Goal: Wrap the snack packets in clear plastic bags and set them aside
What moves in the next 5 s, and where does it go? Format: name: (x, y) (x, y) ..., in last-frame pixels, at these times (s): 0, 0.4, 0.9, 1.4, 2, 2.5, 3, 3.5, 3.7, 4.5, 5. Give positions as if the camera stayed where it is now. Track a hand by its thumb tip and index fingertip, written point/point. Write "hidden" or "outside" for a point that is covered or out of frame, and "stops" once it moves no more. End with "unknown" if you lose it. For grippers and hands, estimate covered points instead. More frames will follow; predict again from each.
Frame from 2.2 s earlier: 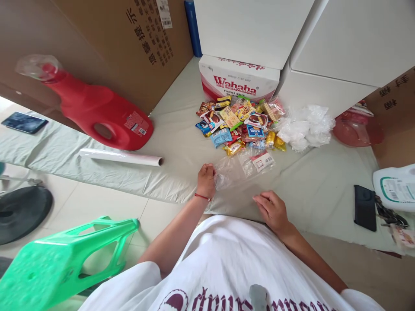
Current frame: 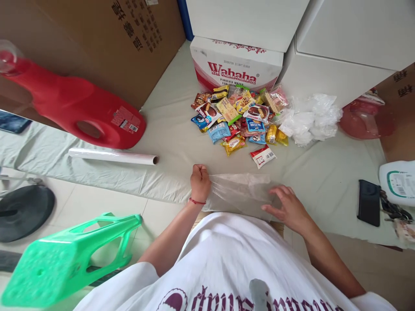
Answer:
clear plastic wrap sheet: (239, 192) (223, 185) (255, 194) (242, 194) (232, 181) (229, 178) (233, 187) (245, 183) (245, 180) (225, 189) (225, 189)
light blue snack packet: (219, 132) (219, 132) (219, 132) (219, 132) (219, 132) (219, 132) (219, 132) (219, 132) (219, 132) (217, 131) (226, 178)
left hand: (205, 167)/(205, 170) (209, 177)/(208, 171) (208, 164)/(204, 170) (241, 174)/(235, 178) (205, 164)/(201, 173) (205, 161)/(204, 170) (206, 161)/(204, 170) (204, 169)/(204, 164) (216, 165)/(219, 161) (214, 164)/(214, 151) (213, 163)/(214, 151)
right hand: (262, 205)/(266, 195) (238, 172)/(237, 176) (249, 169)/(251, 172) (239, 168)/(241, 172) (264, 161)/(265, 166) (248, 195)/(249, 186) (278, 214)/(274, 213) (208, 192)/(204, 177) (208, 196)/(204, 182) (221, 139)/(220, 127) (229, 189)/(229, 168)

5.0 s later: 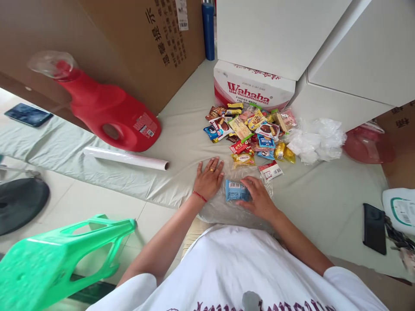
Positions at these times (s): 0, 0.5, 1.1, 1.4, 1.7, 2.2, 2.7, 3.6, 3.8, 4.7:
clear plastic wrap sheet: (235, 200) (235, 200) (235, 200) (235, 200) (235, 200) (239, 200) (235, 187) (243, 187) (243, 188) (230, 190)
blue and white snack packet: (266, 142) (266, 142) (263, 155) (238, 190) (238, 190) (238, 190) (238, 190) (243, 190) (243, 191) (241, 195)
yellow snack packet: (244, 158) (244, 158) (244, 158) (244, 158) (244, 158) (244, 158) (244, 158) (237, 160) (237, 164) (243, 160)
left hand: (222, 173)/(224, 162) (221, 173)/(222, 162) (221, 173)/(223, 162) (219, 173)/(221, 163) (209, 182)/(215, 171) (205, 222)/(208, 224) (206, 173)/(202, 176) (237, 190)/(241, 187) (237, 191)/(241, 188) (234, 196)/(237, 194)
right hand: (236, 201)/(238, 180) (243, 197)/(238, 187) (274, 155)/(271, 159) (248, 186)/(249, 188) (251, 208)/(246, 209) (268, 229)/(262, 230) (267, 181)/(267, 185) (233, 166)/(231, 159) (235, 164)/(233, 165) (240, 186)/(233, 187)

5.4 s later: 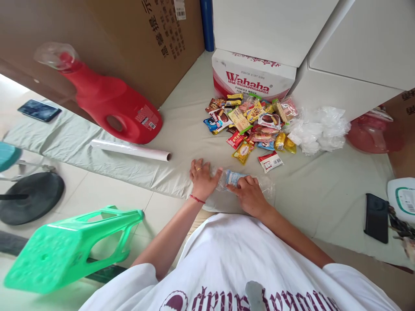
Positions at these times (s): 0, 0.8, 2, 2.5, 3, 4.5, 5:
clear plastic wrap sheet: (239, 181) (248, 185) (371, 170) (373, 143) (376, 135) (380, 142) (380, 142)
blue and white snack packet: (235, 179) (244, 183) (369, 169) (372, 143) (376, 136) (380, 142) (380, 142)
left hand: (216, 170)/(210, 167) (241, 182)/(234, 168) (224, 184)/(228, 182) (223, 185)/(227, 183) (223, 184)/(227, 182) (245, 168)/(239, 173) (249, 170)/(241, 172)
right hand: (237, 192)/(225, 185) (261, 184)/(264, 175) (364, 170)/(375, 168) (378, 136)/(372, 135) (383, 131)/(383, 132) (280, 165)/(276, 170) (259, 173)/(260, 179)

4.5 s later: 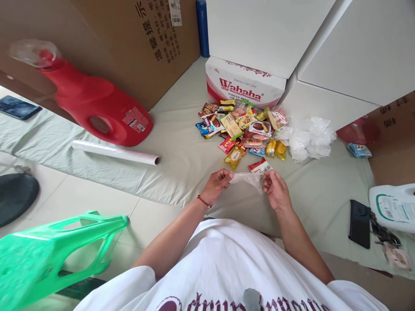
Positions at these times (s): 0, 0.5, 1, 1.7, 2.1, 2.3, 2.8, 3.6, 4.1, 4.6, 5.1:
clear plastic wrap sheet: (248, 180) (252, 180) (241, 183) (246, 173) (245, 183) (241, 187) (240, 185) (245, 196) (240, 195) (235, 204) (232, 205)
left hand: (235, 174)/(229, 180) (240, 177)/(232, 178) (241, 184)/(241, 189) (234, 177)/(231, 182) (233, 180)/(228, 186) (231, 179)/(228, 185) (223, 181)/(218, 182) (213, 195)/(215, 199) unknown
right hand: (269, 172)/(266, 177) (249, 180)/(250, 186) (242, 188)/(245, 183) (256, 191)/(256, 193) (257, 178)/(260, 177) (247, 187)/(251, 181) (261, 190)/(262, 193) (230, 194)/(226, 196) (241, 203)/(234, 204) (255, 225)/(253, 216) (229, 183)/(229, 184)

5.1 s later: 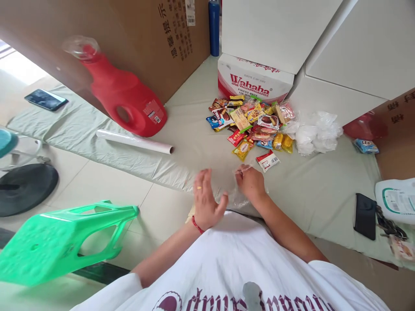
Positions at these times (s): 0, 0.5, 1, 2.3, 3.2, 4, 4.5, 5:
clear plastic wrap sheet: (241, 192) (231, 180) (254, 181) (248, 185) (231, 182) stops
pink snack packet: (261, 136) (261, 136) (261, 136) (261, 136) (261, 136) (261, 136) (262, 133) (234, 175)
left hand: (226, 189)/(214, 171) (214, 165)/(215, 170) (215, 160)/(215, 168) (236, 172)/(238, 163) (218, 174)/(216, 165) (216, 172)/(218, 159) (215, 167)/(219, 156) (215, 167)/(219, 156)
right hand: (239, 171)/(238, 173) (234, 169)/(237, 173) (265, 175)/(267, 182) (270, 175)/(271, 176) (252, 184)/(247, 175) (253, 181)/(250, 169) (269, 136)/(266, 135) (241, 168)/(243, 172)

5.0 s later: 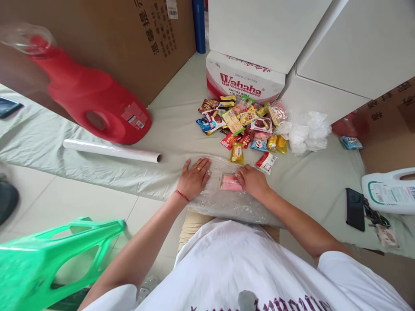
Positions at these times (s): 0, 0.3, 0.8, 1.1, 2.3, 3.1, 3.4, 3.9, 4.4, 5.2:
clear plastic wrap sheet: (230, 192) (230, 192) (230, 192) (230, 192) (227, 189) (226, 178) (222, 177) (225, 178) (225, 181) (225, 182)
pink snack packet: (231, 182) (228, 185) (228, 185) (228, 185) (228, 185) (228, 185) (228, 185) (226, 187) stops
pink and orange snack packet: (261, 136) (262, 134) (239, 175) (229, 181) (227, 178) (227, 178) (227, 178) (224, 182) stops
left hand: (209, 173)/(213, 160) (210, 173)/(213, 160) (210, 173)/(213, 160) (210, 173)/(213, 161) (201, 211)/(202, 205) (198, 170)/(196, 173) (197, 171)/(198, 164) (212, 189)/(217, 189) (208, 181)/(213, 180) (207, 186)/(214, 177)
right hand: (237, 172)/(240, 176) (261, 137)/(259, 134) (242, 165)/(237, 169) (227, 187)/(229, 172) (250, 219)/(245, 208) (255, 180)/(253, 181) (242, 170)/(238, 170) (230, 182)/(226, 181) (228, 193)/(221, 181) (226, 193)/(226, 180)

